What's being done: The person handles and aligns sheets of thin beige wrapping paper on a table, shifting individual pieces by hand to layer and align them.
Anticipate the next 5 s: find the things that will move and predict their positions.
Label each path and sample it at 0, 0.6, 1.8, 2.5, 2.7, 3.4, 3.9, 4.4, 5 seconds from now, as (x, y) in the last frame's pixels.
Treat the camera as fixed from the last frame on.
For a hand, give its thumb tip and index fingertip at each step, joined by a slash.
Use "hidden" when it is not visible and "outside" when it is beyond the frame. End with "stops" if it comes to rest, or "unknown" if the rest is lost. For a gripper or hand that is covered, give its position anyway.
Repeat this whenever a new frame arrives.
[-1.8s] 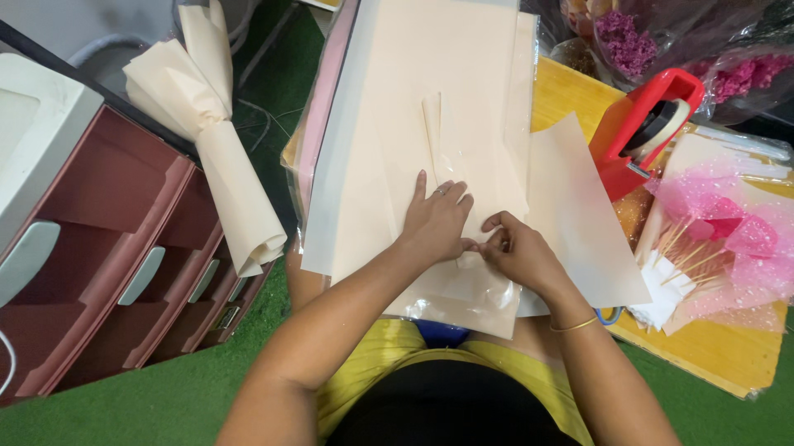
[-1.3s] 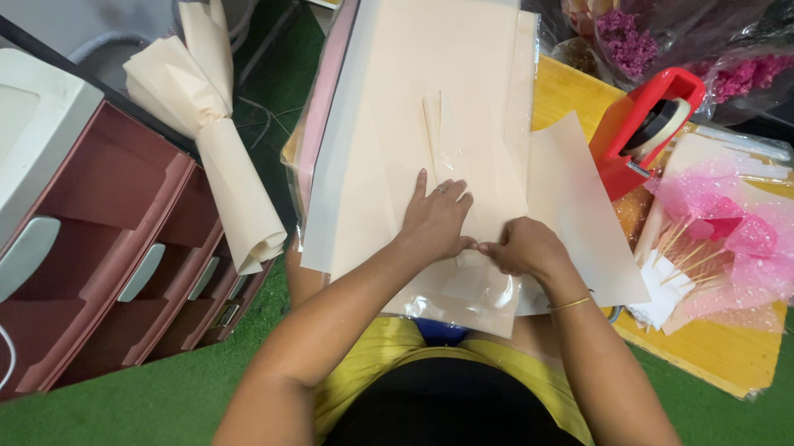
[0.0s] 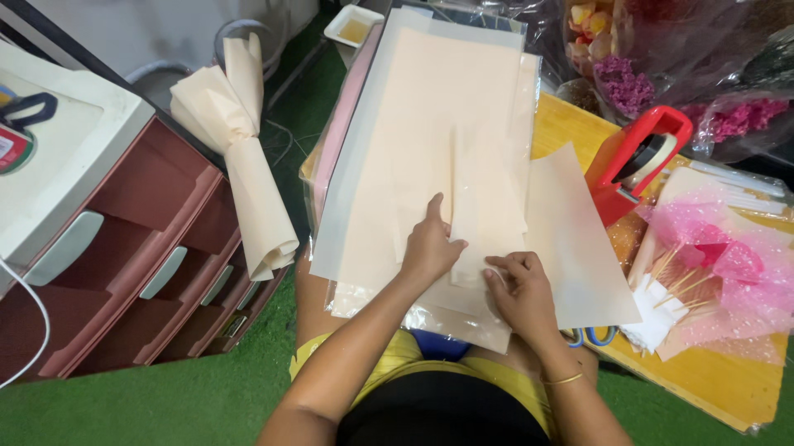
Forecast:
pleated beige wrapping paper sheet: (475, 211) (527, 245) (488, 219) (336, 202) (349, 199) (400, 155) (390, 165) stops
thin beige wrapping paper sheet: hidden hidden hidden (461, 192) (469, 187) (532, 137) (516, 137) (488, 168) (471, 177)
left hand: (462, 243)/(437, 199) (455, 289)/(464, 266) (461, 229)/(455, 227) (326, 189)/(317, 184) (341, 187)/(331, 183) (415, 170)/(382, 143) (444, 229)/(435, 204) (458, 226)/(458, 214) (456, 230)/(458, 221)
right hand: (489, 272)/(490, 260) (548, 198)/(575, 180) (528, 137)/(554, 107) (507, 207)/(522, 205) (526, 200)/(528, 205) (594, 175)/(589, 176) (568, 192)/(573, 191) (546, 196)/(555, 189) (489, 203)/(488, 202)

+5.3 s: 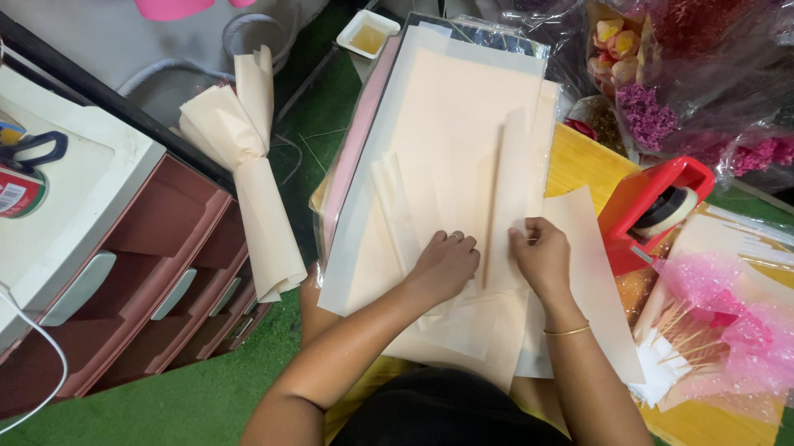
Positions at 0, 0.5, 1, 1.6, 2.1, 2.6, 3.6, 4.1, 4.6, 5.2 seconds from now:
thin beige wrapping paper sheet: (494, 211) (481, 212) (485, 213) (508, 211) (489, 214) (496, 215) (499, 217) (489, 212) (476, 212) (471, 214)
left hand: (469, 272)/(470, 263) (465, 261)/(466, 258) (465, 266)/(468, 259) (484, 274)/(489, 245) (481, 265)/(488, 239) (469, 256)/(486, 231) (467, 256)/(481, 234) (461, 241)/(470, 229) (448, 224)/(459, 216) (451, 233)/(456, 215)
right hand: (513, 234)/(517, 228) (494, 236)/(501, 228) (498, 237)/(505, 230) (576, 228)/(581, 224) (507, 235)/(510, 233) (552, 220)/(552, 215) (527, 224)/(527, 222) (499, 229)/(503, 225) (486, 234)/(492, 229) (481, 235)/(486, 229)

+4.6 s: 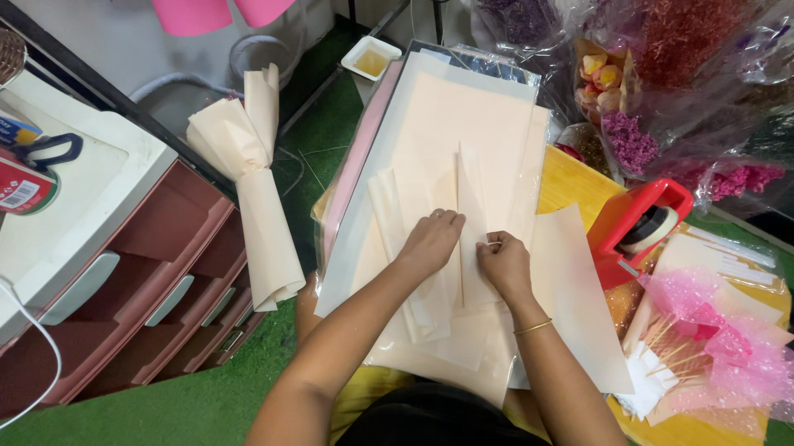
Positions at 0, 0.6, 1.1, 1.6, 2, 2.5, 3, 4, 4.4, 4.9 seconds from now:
left hand: (445, 237)/(455, 230) (447, 246)/(452, 229) (448, 246)/(449, 232) (463, 212)/(466, 192) (463, 212)/(463, 188) stops
right hand: (480, 248)/(486, 244) (476, 248)/(480, 243) (477, 248)/(475, 240) (478, 250)/(477, 246) (470, 254)/(477, 247) (467, 256)/(475, 250) (464, 259)/(474, 259) stops

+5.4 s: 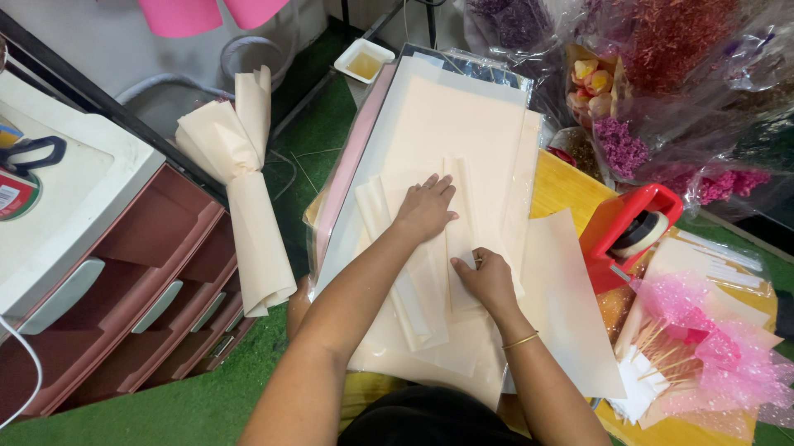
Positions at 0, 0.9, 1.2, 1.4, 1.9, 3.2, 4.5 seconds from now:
thin beige wrapping paper sheet: (458, 235) (459, 237) (459, 237) (458, 237) (460, 240) (490, 247) (469, 241)
left hand: (456, 213)/(452, 189) (458, 217)/(452, 189) (460, 228)/(453, 189) (460, 236)/(453, 190) (461, 237)/(453, 189) (483, 197)/(431, 136) (471, 212)/(470, 195)
right hand: (457, 263)/(467, 268) (457, 269)/(473, 272) (456, 283)/(472, 281) (456, 298)/(473, 295) (465, 253)/(484, 250) (500, 273)/(506, 270) (477, 268)/(472, 258)

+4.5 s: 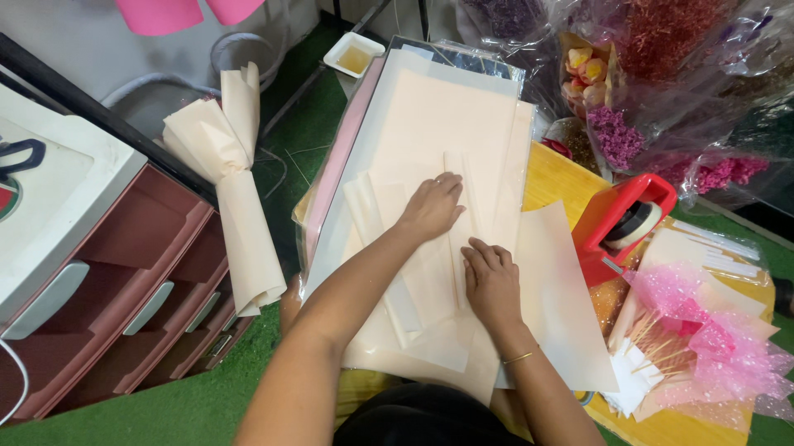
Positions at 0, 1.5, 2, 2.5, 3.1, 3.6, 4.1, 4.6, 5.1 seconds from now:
left hand: (462, 207)/(461, 189) (458, 244)/(455, 182) (456, 246)/(455, 182) (461, 239)/(456, 182) (468, 194)/(452, 180) (452, 230)/(456, 186) stops
right hand: (468, 264)/(464, 253) (469, 270)/(463, 256) (467, 271)/(462, 257) (466, 271)/(462, 257) (467, 271)/(462, 256) (467, 274)/(457, 256) (467, 277)/(456, 260) (467, 281)/(455, 266) (471, 290)/(457, 274)

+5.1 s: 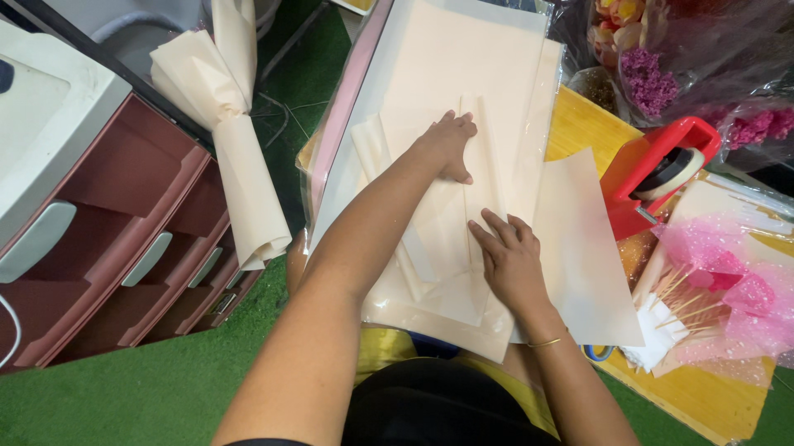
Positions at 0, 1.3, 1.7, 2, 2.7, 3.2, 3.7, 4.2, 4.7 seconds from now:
left hand: (469, 182)/(474, 132) (474, 182)/(476, 131) (475, 182)/(475, 131) (476, 181)/(475, 132) (478, 196)/(480, 150) stops
right hand: (486, 243)/(472, 227) (491, 245)/(479, 227) (493, 247)/(479, 227) (493, 247)/(480, 227) (491, 266)/(481, 245) (490, 262)/(492, 243) stops

